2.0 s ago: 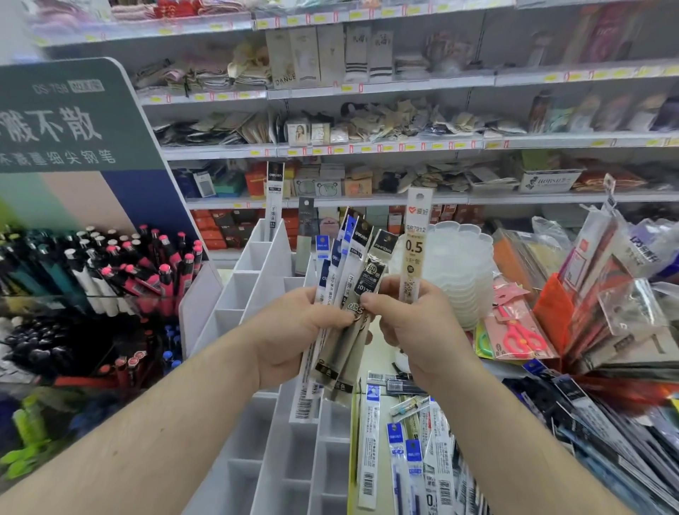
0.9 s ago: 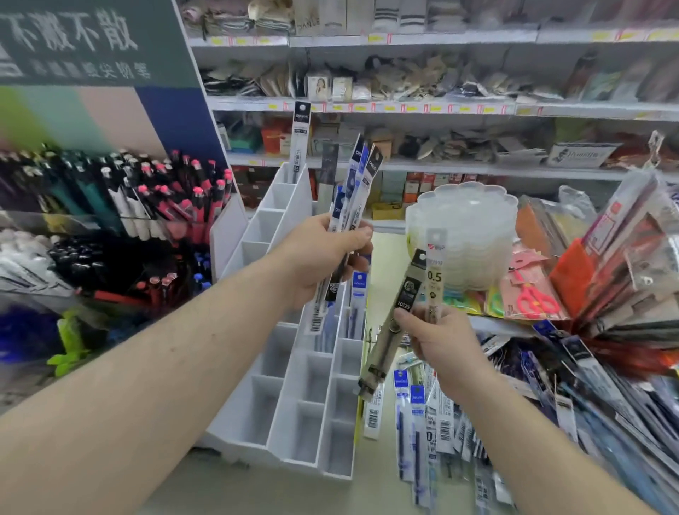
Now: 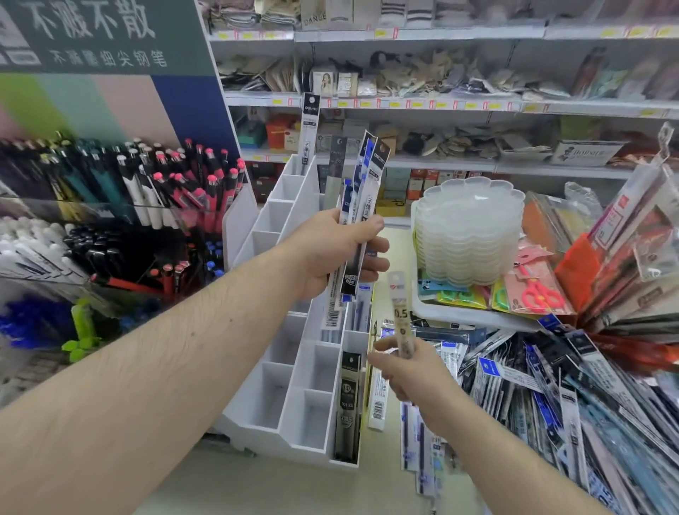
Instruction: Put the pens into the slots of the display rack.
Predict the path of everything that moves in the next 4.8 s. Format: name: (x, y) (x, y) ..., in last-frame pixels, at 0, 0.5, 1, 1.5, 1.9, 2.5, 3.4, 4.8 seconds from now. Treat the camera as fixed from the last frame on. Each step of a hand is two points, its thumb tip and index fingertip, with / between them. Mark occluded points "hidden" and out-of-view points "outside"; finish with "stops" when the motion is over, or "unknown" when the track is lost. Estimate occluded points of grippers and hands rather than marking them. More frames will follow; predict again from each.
bunch of blue and white refill packs: (350, 223) (358, 241) (361, 237) (359, 245) (367, 238) (306, 174) (253, 191) (241, 208)
beige 0.5 refill pack: (401, 317) (422, 286) (425, 234) (435, 232) (434, 221) (445, 211) (331, 208) (302, 259)
black and white refill pack: (365, 218) (375, 218) (387, 248) (413, 256) (400, 260) (332, 160) (274, 169) (363, 191)
bright blue refill pack: hidden hidden (372, 232) (370, 231) (390, 234) hidden hidden (264, 193)
black and white refill pack: hidden hidden hidden hidden (375, 210) (282, 129) (222, 134) (206, 154)
left hand: (382, 218)/(378, 227) (371, 249)/(390, 240) (396, 250)/(397, 242) (398, 227)/(398, 246) (397, 235)/(403, 245) (331, 176)/(332, 168) (272, 174)/(292, 178) (265, 196)/(282, 188)
right hand: (368, 356)/(377, 351) (422, 281)/(406, 295) (421, 230)/(424, 216) (423, 230)/(414, 235) (423, 220)/(411, 223) (436, 211)/(435, 217) (319, 225)/(321, 225) (345, 209)/(343, 206)

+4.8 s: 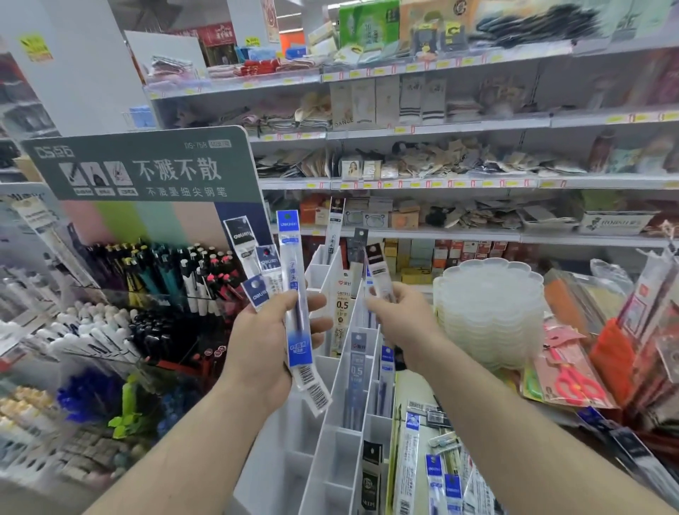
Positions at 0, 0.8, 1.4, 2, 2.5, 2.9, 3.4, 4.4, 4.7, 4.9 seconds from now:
bunch of blue and white refill packs: (274, 303) (273, 310) (322, 322) (275, 307) (265, 306) (278, 301) (284, 307) (321, 329) (320, 322) (325, 330)
black and white refill pack: (381, 281) (375, 288) (390, 319) (417, 255) (334, 222) (333, 225) stops
bright blue refill pack: (294, 289) (291, 298) (359, 314) (302, 288) (289, 286) (307, 285) (404, 255) (368, 299) stops
navy-topped refill packs: (278, 308) (279, 315) (326, 334) (283, 318) (276, 316) (288, 316) (294, 322) (334, 331) (394, 318) (365, 331)
black and white refill pack: (249, 260) (248, 262) (313, 266) (246, 264) (242, 265) (256, 260) (263, 266) (316, 274) (303, 301) (315, 309)
left hand: (295, 292)/(309, 285) (290, 307)/(308, 291) (352, 320)/(359, 308) (294, 293)/(310, 282) (288, 291)/(301, 281) (302, 291)/(309, 283) (306, 294)/(309, 295) (338, 330)/(363, 320) (331, 305)/(347, 308) (345, 308)/(358, 315)
right hand: (365, 297)/(363, 294) (352, 298)/(357, 307) (388, 307)/(376, 304) (416, 254)/(413, 259) (332, 228)/(333, 232) (330, 233)/(327, 250) (408, 241)/(404, 261) (327, 288)/(331, 308) (386, 272)/(374, 287) (360, 284)/(341, 299)

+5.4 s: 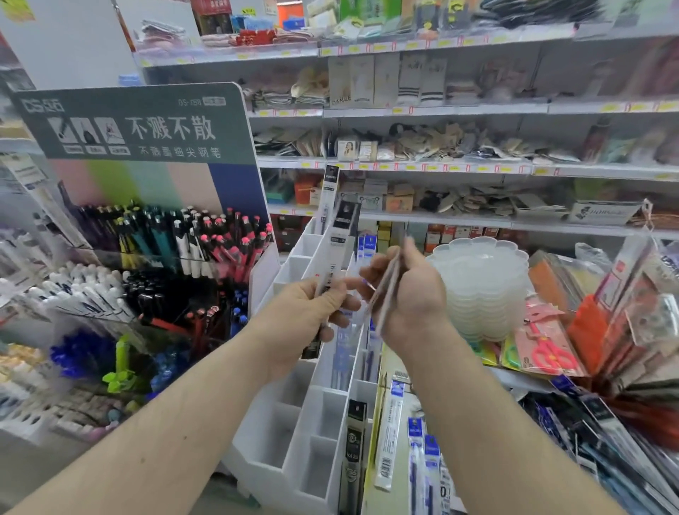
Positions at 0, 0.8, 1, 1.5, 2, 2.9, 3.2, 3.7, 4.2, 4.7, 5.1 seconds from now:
navy-topped refill packs: (387, 289) (377, 290) (386, 292) (403, 290) (416, 285) (377, 306) stops
black and white refill pack: (331, 278) (326, 288) (343, 292) (330, 286) (319, 288) (332, 295) (334, 297) (349, 178) (318, 197) stops
left hand: (345, 280)/(363, 287) (358, 316)/(358, 311) (371, 321)/(372, 316) (371, 312)/(356, 312) (346, 293)/(348, 296) (339, 289)/(355, 286) (343, 289)/(361, 288) (329, 275)/(338, 271) (347, 293)/(349, 280) (439, 391)/(440, 363) (435, 460)/(414, 414)
right hand: (405, 238)/(382, 259) (375, 242)/(348, 266) (391, 244)/(355, 263) (393, 267)/(399, 284) (408, 286)/(408, 291) (377, 299)/(367, 290) (337, 277)/(335, 282) (351, 175)/(345, 188) (336, 225)/(339, 228) (447, 369)/(451, 379) (508, 459)/(517, 423)

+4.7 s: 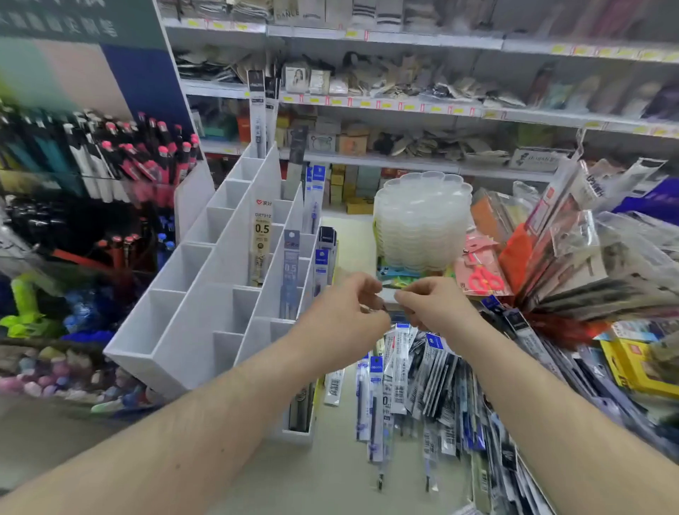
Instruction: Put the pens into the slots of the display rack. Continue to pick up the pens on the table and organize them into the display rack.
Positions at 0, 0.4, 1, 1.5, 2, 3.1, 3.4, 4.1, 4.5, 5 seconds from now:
bunch of assorted refill packs: (380, 382) (380, 382) (380, 382) (399, 373) (366, 367) (383, 339) (397, 346) (408, 325) (402, 336) (384, 296)
left hand: (384, 309)/(386, 284) (380, 375)/(362, 339) (382, 381)/(362, 349) (398, 386)/(374, 341) (373, 379)/(343, 347) (378, 375)/(377, 369) (386, 386)/(389, 370) (416, 361)/(411, 322) (412, 363)/(410, 319) (404, 315)/(400, 288)
right hand: (394, 294)/(396, 303) (443, 367)/(453, 338) (420, 426)/(407, 370) (399, 379)/(431, 357) (445, 378)/(451, 348) (423, 361)/(420, 363) (411, 322)/(396, 340) (379, 349)/(402, 295) (380, 329)/(391, 308) (439, 325)/(411, 340)

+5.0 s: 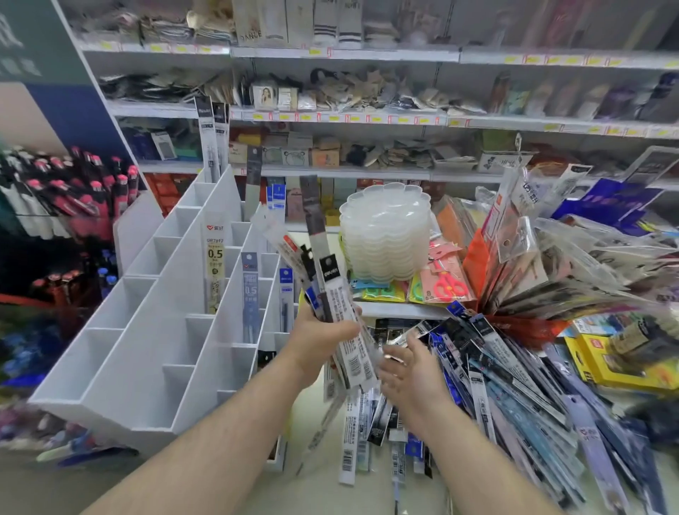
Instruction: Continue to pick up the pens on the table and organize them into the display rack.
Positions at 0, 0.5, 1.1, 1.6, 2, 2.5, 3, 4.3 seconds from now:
bunch of assorted refill packs: (337, 313) (336, 299) (350, 315) (341, 322) (352, 320) (349, 316) (356, 343) (347, 297)
beige 0.5 refill pack: (284, 246) (275, 215) (268, 287) (292, 268) (309, 264) (294, 249) (337, 232) (372, 296)
grey and black refill pack: (317, 234) (309, 198) (345, 218) (367, 237) (378, 250) (370, 332) (366, 364) hidden
left hand: (361, 330)/(357, 303) (356, 305)/(356, 273) (375, 318)/(375, 296) (360, 328)/(353, 305) (369, 338)/(360, 313) (378, 317)/(375, 304) (382, 347)/(381, 324) (374, 296)/(358, 269)
right hand: (403, 335)/(378, 352) (414, 342)/(387, 349) (372, 344)/(357, 330) (404, 246)/(401, 237) (369, 223)/(370, 227) (365, 295)/(376, 311) (308, 239)/(323, 253) (403, 317)/(345, 325)

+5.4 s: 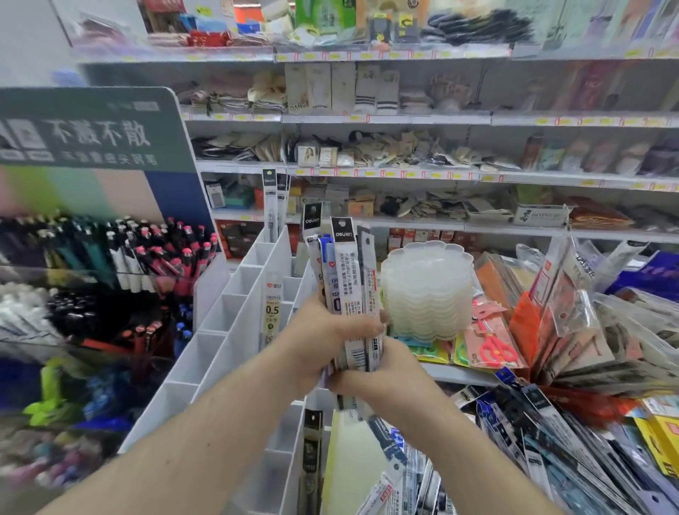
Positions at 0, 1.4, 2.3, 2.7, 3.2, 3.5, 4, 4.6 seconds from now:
bunch of assorted refill packs: (342, 303) (270, 297) (233, 285) (218, 287) (194, 290) (210, 291) (219, 287) (224, 293)
beige 0.5 refill pack: (370, 297) (314, 303) (356, 338) (368, 295) (294, 275) (273, 304) stops
grey and black refill pack: hidden (299, 261) (268, 275) (255, 276) (233, 281) (247, 280) (323, 231) (304, 238)
left hand: (375, 334)/(376, 305) (293, 312)/(293, 283) (260, 294)/(259, 273) (247, 297)/(250, 277) (226, 300)/(231, 278) (238, 300)/(242, 277) (250, 291)/(249, 282) (258, 298)/(251, 282)
right hand: (329, 384)/(325, 366) (310, 276)/(297, 272) (352, 308)/(347, 315) (353, 297)/(358, 305) (280, 290)/(283, 295) (273, 335)/(284, 334) (323, 209)/(321, 219) (293, 256)/(294, 262)

